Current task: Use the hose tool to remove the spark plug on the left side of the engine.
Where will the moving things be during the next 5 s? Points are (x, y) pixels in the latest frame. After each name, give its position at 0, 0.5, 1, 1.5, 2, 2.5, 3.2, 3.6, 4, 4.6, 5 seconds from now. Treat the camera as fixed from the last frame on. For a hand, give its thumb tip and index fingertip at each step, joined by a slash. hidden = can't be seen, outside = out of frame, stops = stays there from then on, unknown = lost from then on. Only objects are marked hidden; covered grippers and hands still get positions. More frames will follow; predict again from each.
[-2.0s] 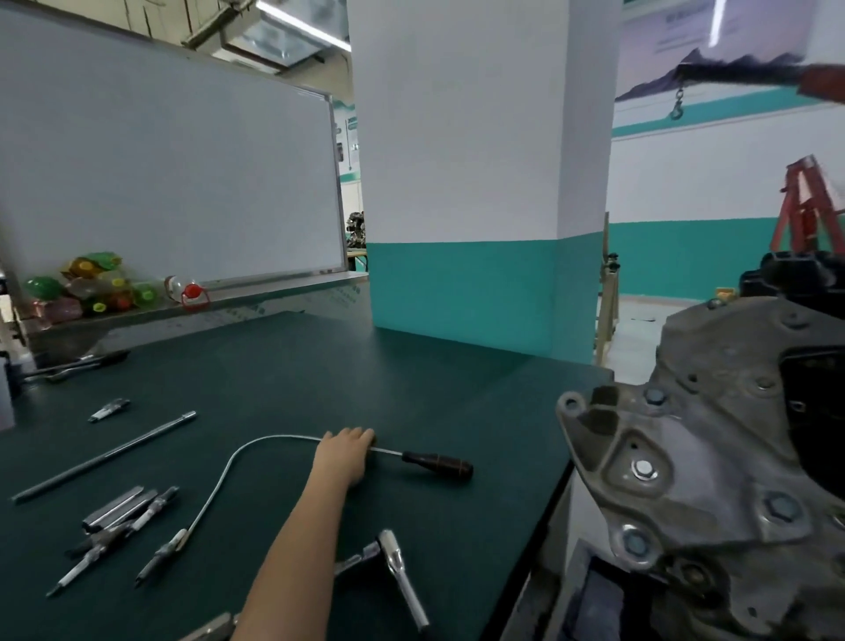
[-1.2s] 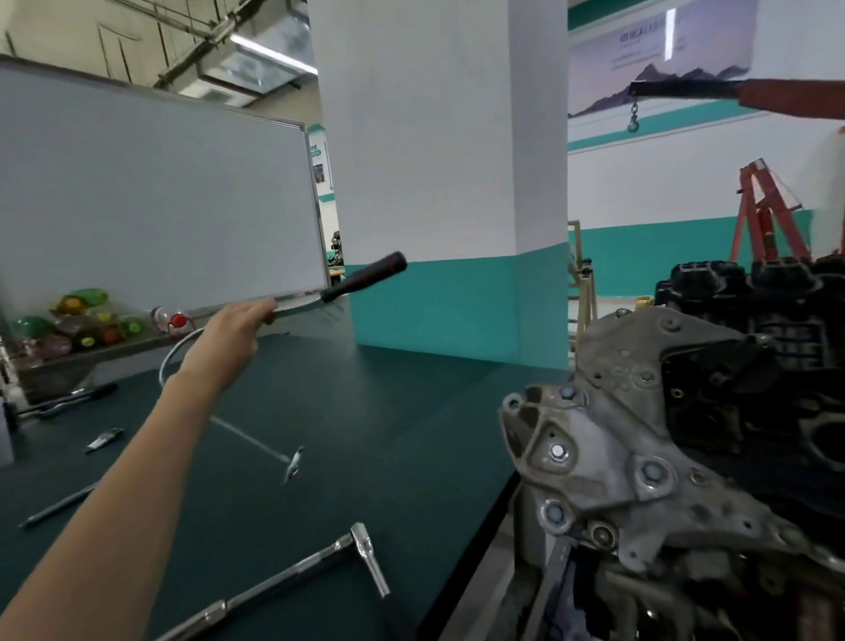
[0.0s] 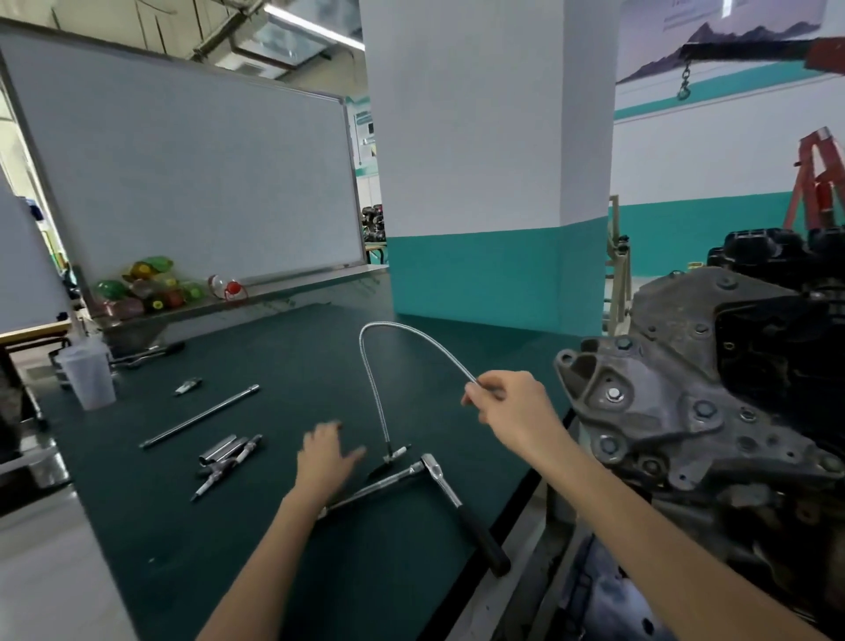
flexible metal hose pickup tool with black handle: (422, 334) (446, 327) (554, 289) outside outside outside outside outside outside outside outside
spark plug: (389, 460) (404, 426) (318, 447) stops
spark plug: hidden hidden hidden hidden hidden hidden hidden hidden outside (803, 297) outside
left hand: (358, 445)/(337, 430) (401, 434)/(412, 436) (304, 451)/(306, 452) (753, 301)/(786, 237) outside (833, 336)/outside (775, 347)/(780, 369) (735, 347)/(751, 341) (745, 357)/(736, 336) (748, 289)/(758, 334) outside
right hand: (470, 383)/(464, 407) (486, 387)/(482, 411) (609, 394)/(598, 421) outside outside outside outside/(822, 372) outside outside outside outside

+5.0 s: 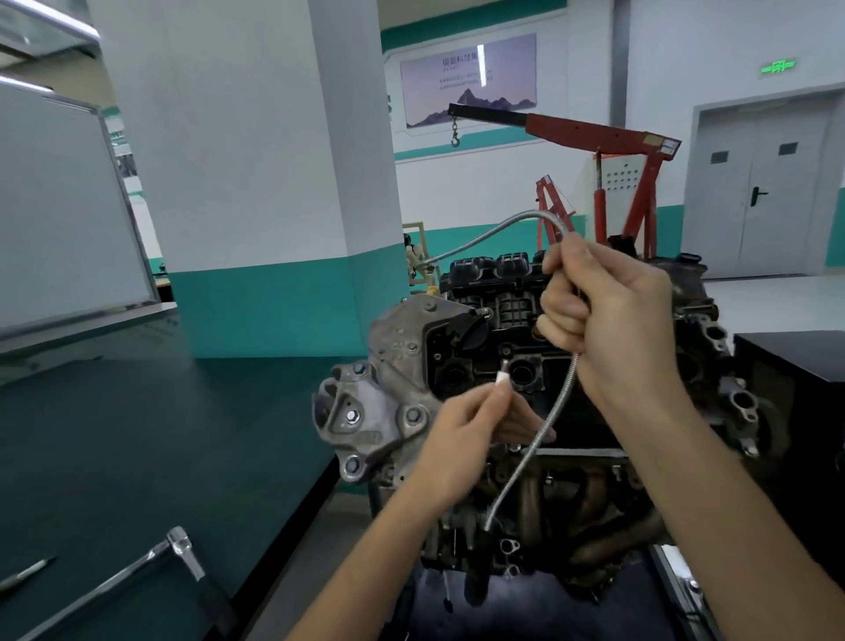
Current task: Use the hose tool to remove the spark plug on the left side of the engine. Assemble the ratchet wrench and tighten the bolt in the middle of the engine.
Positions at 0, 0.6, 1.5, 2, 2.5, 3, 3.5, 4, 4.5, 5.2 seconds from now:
flexible metal hose pickup tool with black handle: (576, 324) hidden hidden (114, 530) stops
spark plug: (502, 381) hidden hidden (52, 566) stops
ratchet wrench with extension and socket: (181, 543) (181, 543) (181, 543) (181, 543) (266, 497) (375, 438) (611, 387) (604, 379) (596, 395) (569, 417)

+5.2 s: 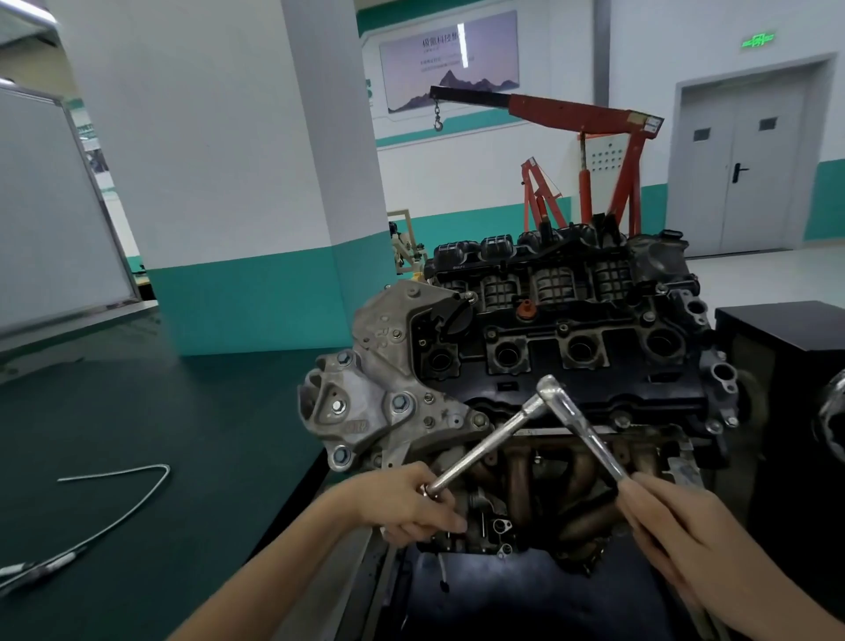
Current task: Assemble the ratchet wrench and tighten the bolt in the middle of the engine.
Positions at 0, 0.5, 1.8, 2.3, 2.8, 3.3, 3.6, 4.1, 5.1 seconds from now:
ratchet wrench with extension and socket: (554, 397) (565, 393) (639, 308) (512, 319) (513, 338) (509, 340) (505, 342) stops
left hand: (464, 517)/(428, 521) (456, 469)/(443, 490) (548, 336)/(552, 323) (514, 354)/(514, 342) (529, 337)/(519, 350) (526, 330)/(516, 350) (530, 327)/(506, 351) stops
right hand: (615, 482)/(636, 540) (609, 492)/(628, 556) (672, 398)/(679, 438) (561, 384)/(582, 405) (548, 398)/(568, 419) (553, 402)/(581, 414) (522, 425)/(537, 428) (528, 430)/(550, 437) (527, 432)/(538, 424)

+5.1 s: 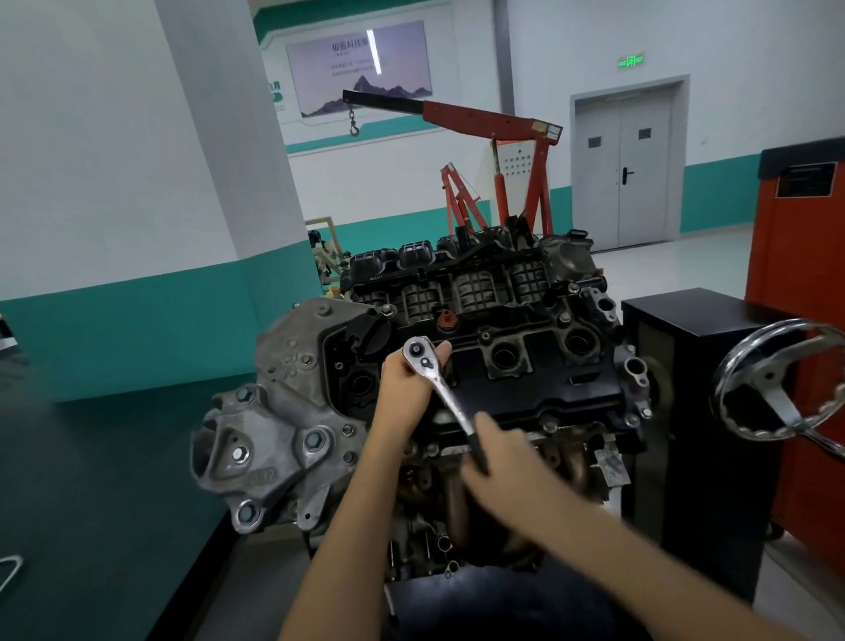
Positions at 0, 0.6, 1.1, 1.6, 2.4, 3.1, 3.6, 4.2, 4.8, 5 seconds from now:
ratchet wrench with extension and socket: (422, 358) (426, 359) (429, 353) (425, 358) (439, 351) (425, 358) (424, 358) (424, 352) (439, 349) (430, 357)
left hand: (448, 344)/(430, 369) (452, 342)/(430, 371) (442, 355)/(452, 362) (449, 348)/(430, 367) (455, 347)/(444, 368) (457, 347)/(442, 372) (450, 343)/(428, 372) (436, 348)/(438, 362) (445, 349)/(458, 361) (445, 345)/(430, 370)
right hand: (456, 454)/(466, 443) (426, 466)/(441, 463) (521, 369)/(516, 351) (482, 447)/(482, 424) (513, 428)/(508, 412) (481, 454)/(478, 431) (463, 459)/(468, 447) (517, 388)/(509, 368) (538, 376)/(526, 363) (504, 432)/(503, 415)

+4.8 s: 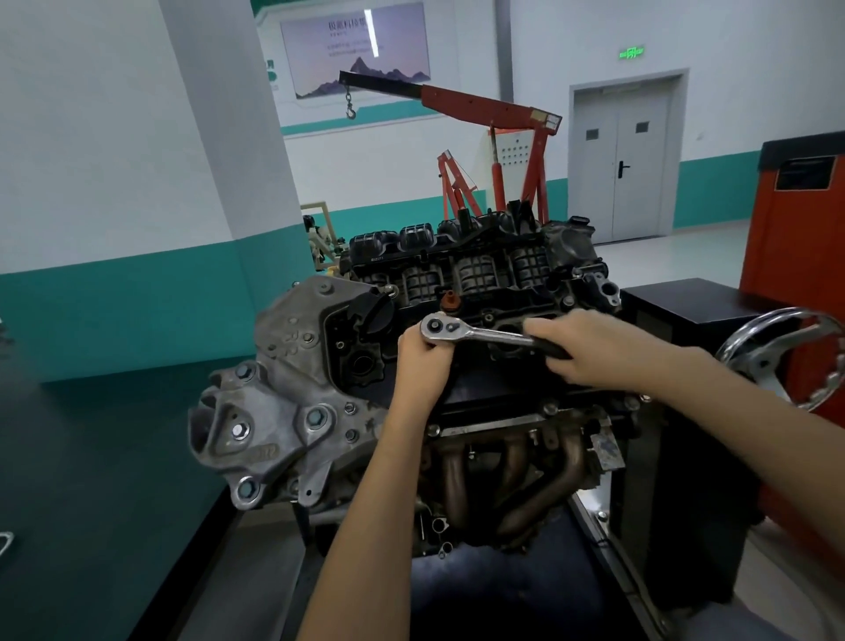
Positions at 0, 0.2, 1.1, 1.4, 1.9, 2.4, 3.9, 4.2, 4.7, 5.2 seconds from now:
ratchet wrench with extension and socket: (444, 329) (434, 337) (431, 342) (445, 334) (426, 346) (435, 341) (436, 339) (432, 345) (428, 339) (433, 345)
left hand: (450, 329)/(463, 341) (449, 325)/(434, 350) (456, 328)/(431, 348) (457, 330)/(461, 347) (453, 329)/(433, 352) (447, 337)/(455, 349) (452, 324)/(435, 351) (454, 322)/(433, 347) (444, 333)/(445, 352) (457, 331)/(433, 355)
right hand: (543, 357)/(531, 344) (508, 412)/(508, 395) (441, 457)/(446, 430) (534, 392)/(518, 370) (428, 462)/(439, 422) (527, 377)/(515, 353) (528, 375)/(519, 350) (440, 460)/(458, 458) (509, 371)/(532, 374) (483, 430)/(493, 430)

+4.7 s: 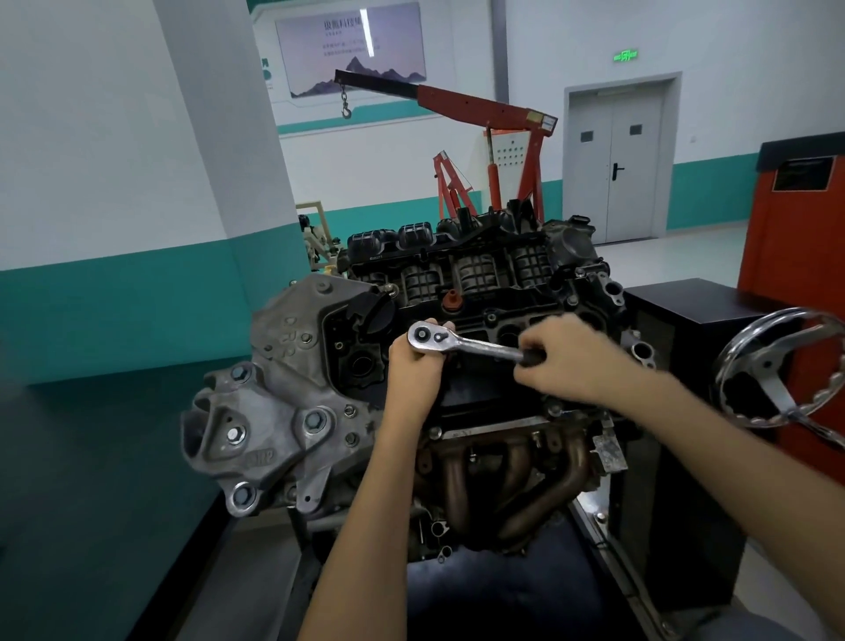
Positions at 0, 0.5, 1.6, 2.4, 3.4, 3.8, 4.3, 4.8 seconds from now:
left hand: (446, 333)/(448, 352) (460, 330)/(436, 356) (455, 330)/(452, 357) (466, 325)/(442, 355) (454, 322)/(431, 354) (455, 328)/(439, 357) (463, 326)/(448, 356) (454, 321)/(433, 350)
right hand: (514, 372)/(538, 374) (487, 433)/(499, 432) (513, 403)/(518, 396) (505, 423)/(512, 417) (425, 461)/(426, 444) (531, 374)/(525, 357) (509, 429)/(498, 408) (423, 459)/(432, 439)

